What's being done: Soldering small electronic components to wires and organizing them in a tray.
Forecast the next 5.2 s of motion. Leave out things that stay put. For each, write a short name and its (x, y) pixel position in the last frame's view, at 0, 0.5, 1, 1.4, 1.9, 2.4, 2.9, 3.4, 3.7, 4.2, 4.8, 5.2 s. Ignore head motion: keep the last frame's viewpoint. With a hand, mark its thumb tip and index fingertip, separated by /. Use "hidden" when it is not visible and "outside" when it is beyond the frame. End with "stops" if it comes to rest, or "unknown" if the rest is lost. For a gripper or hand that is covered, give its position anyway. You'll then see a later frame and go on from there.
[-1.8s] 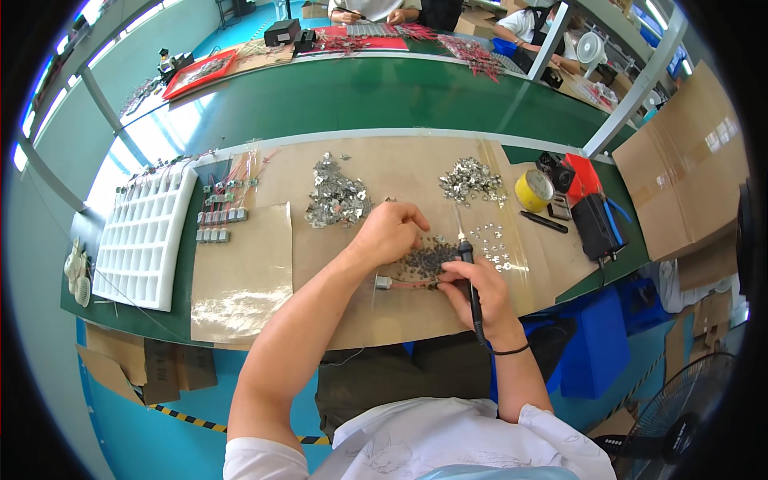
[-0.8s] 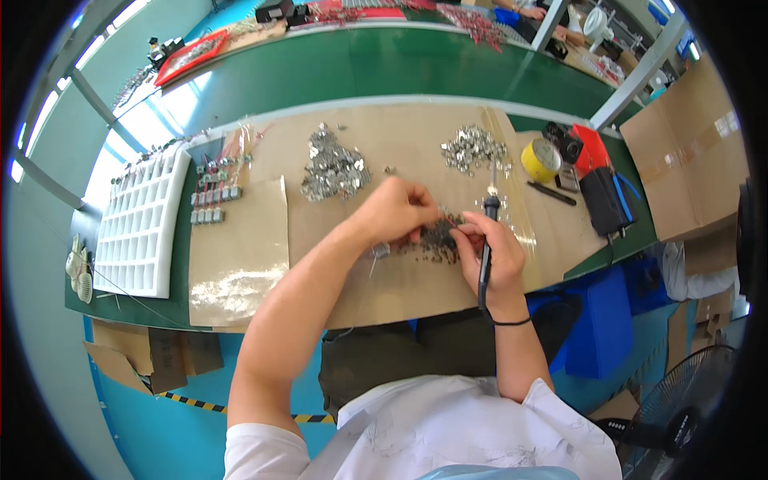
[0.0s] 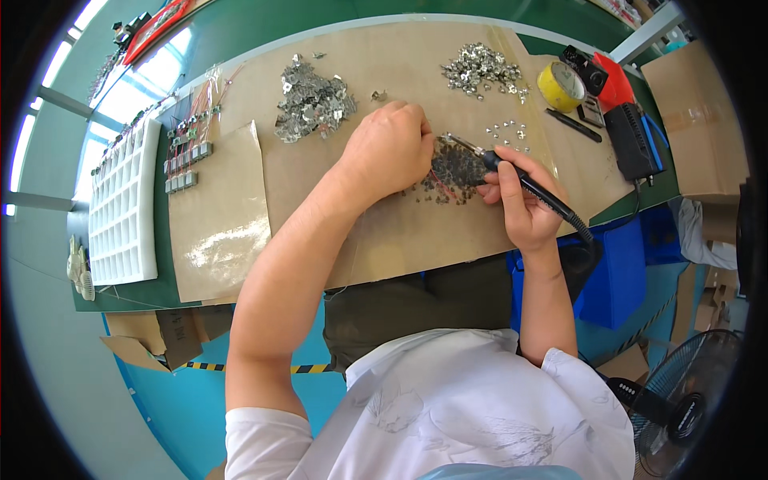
black soldering iron: (516, 175) (511, 175) (511, 173) (508, 175) (535, 163) (502, 138) (496, 153) (498, 157) (499, 156) (547, 179) (536, 196) (536, 195)
wired gray module with green circuit board: (439, 182) (439, 180) (440, 180) (439, 180) (443, 179) (441, 183) (445, 175) (443, 177) (435, 166) (439, 138) (456, 139) (456, 140)
thin solder wire: (359, 250) (356, 257) (356, 256) (356, 258) (359, 250) (356, 257) (353, 263) (351, 270) (352, 260) (355, 272) (360, 289) (360, 289)
left hand: (428, 138)/(418, 133) (427, 136)/(417, 133) (427, 135)/(416, 133) (426, 137)/(416, 134) (427, 136)/(416, 133) (426, 140)/(419, 140) (426, 133)/(418, 132) (425, 137)/(417, 134) (413, 128)/(404, 122) (444, 125)/(436, 120) (453, 152)/(444, 146) (454, 153)/(446, 147)
right hand: (499, 169)/(497, 150) (496, 165)/(493, 150) (496, 165)/(493, 150) (495, 166)/(492, 152) (523, 156)/(522, 136) (496, 138)/(486, 120) (485, 154)/(479, 134) (485, 157)/(482, 134) (487, 154)/(482, 132) (527, 174)/(533, 153) (520, 182)/(521, 173) (520, 181)/(521, 173)

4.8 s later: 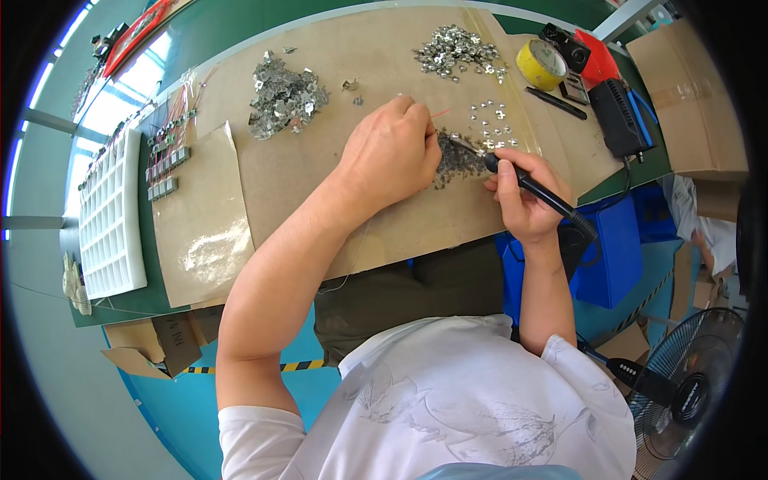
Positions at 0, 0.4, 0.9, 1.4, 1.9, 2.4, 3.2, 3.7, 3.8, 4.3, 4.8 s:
thin solder wire: (343, 282) (343, 282) (345, 283) (344, 283) (346, 282) (348, 278) (348, 277) (354, 256) stops
left hand: (429, 137)/(420, 131) (431, 137)/(422, 132) (431, 136)/(421, 133) (432, 138)/(423, 133) (433, 135)/(427, 130) (420, 104)/(429, 95) (431, 132)/(425, 129) (433, 136)/(426, 135) stops

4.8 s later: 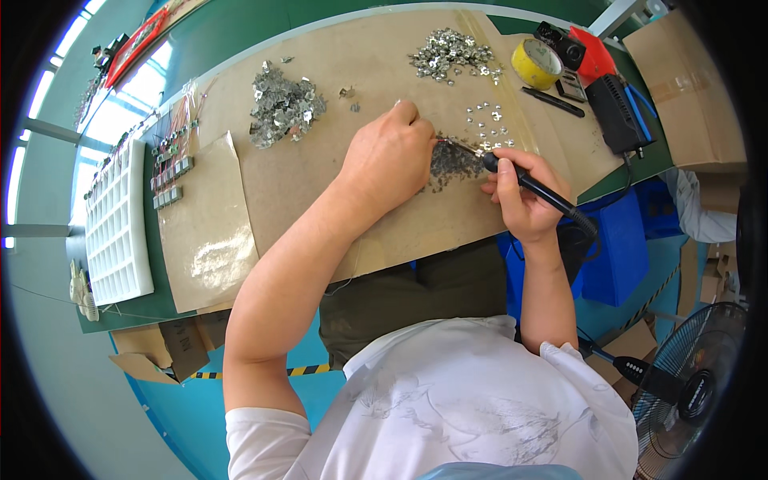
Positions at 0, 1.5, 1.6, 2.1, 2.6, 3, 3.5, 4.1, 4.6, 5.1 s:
black soldering iron: (516, 175) (387, 57) (428, 44) (463, 71) (446, 77) (460, 67) (464, 62) (476, 63) (472, 62) (469, 66)
wired gray module with green circuit board: (434, 140) (357, 176) (361, 171) (409, 131) (396, 135) (404, 136) (406, 135) stops
small metal spring contact: (347, 92) (353, 84) (387, 66) (415, 85) (405, 99) (409, 95) (412, 88) (415, 85) (417, 89) (422, 85)
left hand: (433, 141)/(428, 139) (433, 151)/(428, 147) (436, 150)/(428, 148) (402, 90)/(396, 80) (393, 105)/(387, 100) (395, 104)/(390, 100) (399, 96)/(397, 92) (403, 97)/(398, 94) (404, 101)/(398, 97) (404, 110)/(397, 104)
right hand: (501, 162)/(500, 154) (374, 79)/(357, 56) (404, 70)/(390, 41) (429, 93)/(425, 62) (417, 109)/(410, 72) (425, 97)/(422, 56) (423, 97)/(426, 51) (428, 90)/(438, 52) (432, 91)/(439, 51) (429, 87)/(432, 49)

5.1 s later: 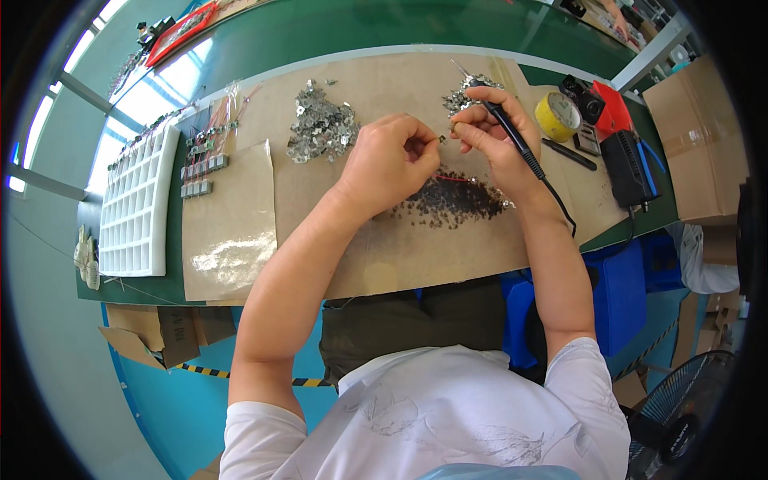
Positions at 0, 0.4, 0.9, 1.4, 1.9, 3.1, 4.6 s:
black soldering iron: (497, 114) (473, 124) (476, 127) (483, 138) (483, 138) (467, 136) (464, 151)
wired gray module with green circuit board: (434, 174) (405, 167) (402, 165) (266, 130) (110, 159) hidden hidden
wired gray module with green circuit board: (205, 185) (205, 185) (205, 185) (205, 185) (205, 185) (197, 171) (398, 255)
left hand: (433, 147)/(428, 140) (378, 124)/(373, 121) (390, 173)/(368, 174) (264, 136)/(259, 140) (106, 176)/(107, 177) (207, 188)/(205, 185) (411, 117)/(403, 120)
right hand: (459, 129)/(466, 94) (460, 135)/(451, 116) (468, 136)/(458, 122) (471, 138)/(460, 122) (475, 141)/(462, 127) (464, 143)/(449, 129) (455, 164)/(441, 147)

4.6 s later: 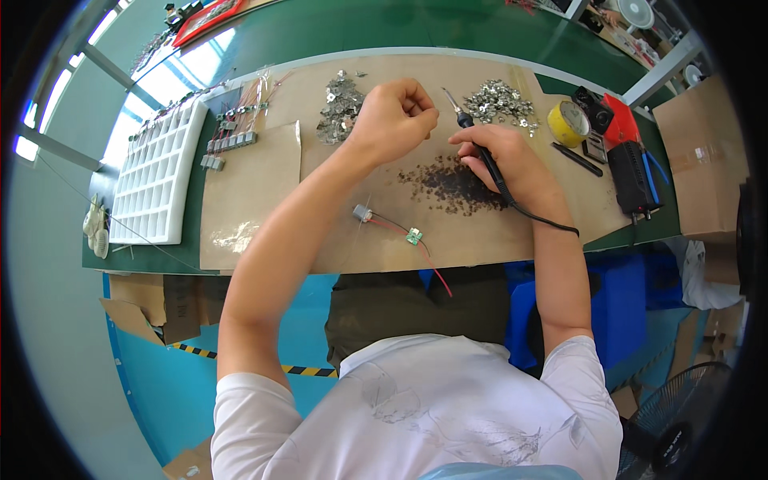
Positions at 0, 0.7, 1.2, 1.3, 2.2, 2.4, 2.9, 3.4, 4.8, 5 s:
black soldering iron: (480, 146) (523, 195) (515, 192) (515, 193) (516, 192) (514, 192) (524, 191) (456, 240) (520, 190) (516, 193)
wired gray module with green circuit board: (413, 236) (413, 236) (413, 236) (413, 236) (413, 236) (413, 236) (413, 236) (415, 236) (448, 192) (450, 187)
thin solder wire: (364, 202) (369, 236) (368, 240) (369, 240) (369, 240) (371, 238) (373, 237) (364, 229) hidden (366, 253)
left hand: (434, 112)/(425, 113) (438, 149)/(431, 146) (438, 156)/(433, 151) (439, 157)/(434, 152) (441, 157)/(437, 152) (442, 158)/(439, 152) (440, 148)/(433, 145) (408, 114)/(416, 116) (440, 158)/(435, 154) (442, 156)/(436, 153)
right hand: (471, 158)/(459, 141) (508, 188)/(508, 173) (504, 181)/(500, 169) (502, 182)/(500, 170) (504, 181)/(500, 169) (501, 182)/(499, 172) (510, 185)/(510, 168) (437, 249)/(435, 228) (503, 187)/(508, 166) (501, 186)/(502, 172)

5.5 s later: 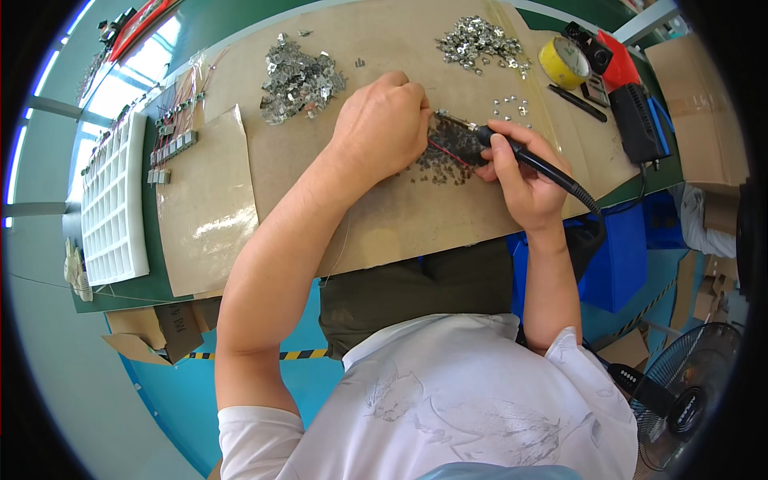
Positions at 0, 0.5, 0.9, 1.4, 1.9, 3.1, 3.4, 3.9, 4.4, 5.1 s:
black soldering iron: (514, 150) (512, 149) (509, 147) (536, 154) (539, 164) (504, 137) (503, 133) (556, 157) (550, 174) (544, 172)
wired gray module with green circuit board: (436, 146) (435, 147) (436, 147) (439, 148) (435, 144) (431, 139) (419, 124) (430, 127) (455, 131) (453, 129)
thin solder wire: (344, 242) (346, 241) (346, 241) (348, 237) hidden hidden hidden (363, 193) (390, 211) (388, 215)
left hand: (423, 112)/(416, 109) (422, 112)/(417, 108) (422, 112)/(417, 108) (424, 112)/(419, 110) (420, 110)/(416, 109) (418, 110)/(413, 107) (406, 102)/(400, 93) (445, 77)/(435, 73) (452, 126)/(445, 121) (449, 131)/(444, 128)
right hand: (495, 141)/(493, 126) (492, 140)/(491, 126) (490, 142)/(490, 126) (517, 144)/(517, 124) (521, 159)/(522, 142) (490, 135)/(486, 116) (488, 132)/(485, 112) (534, 150)/(539, 125) (531, 162)/(532, 148) (526, 161)/(524, 147)

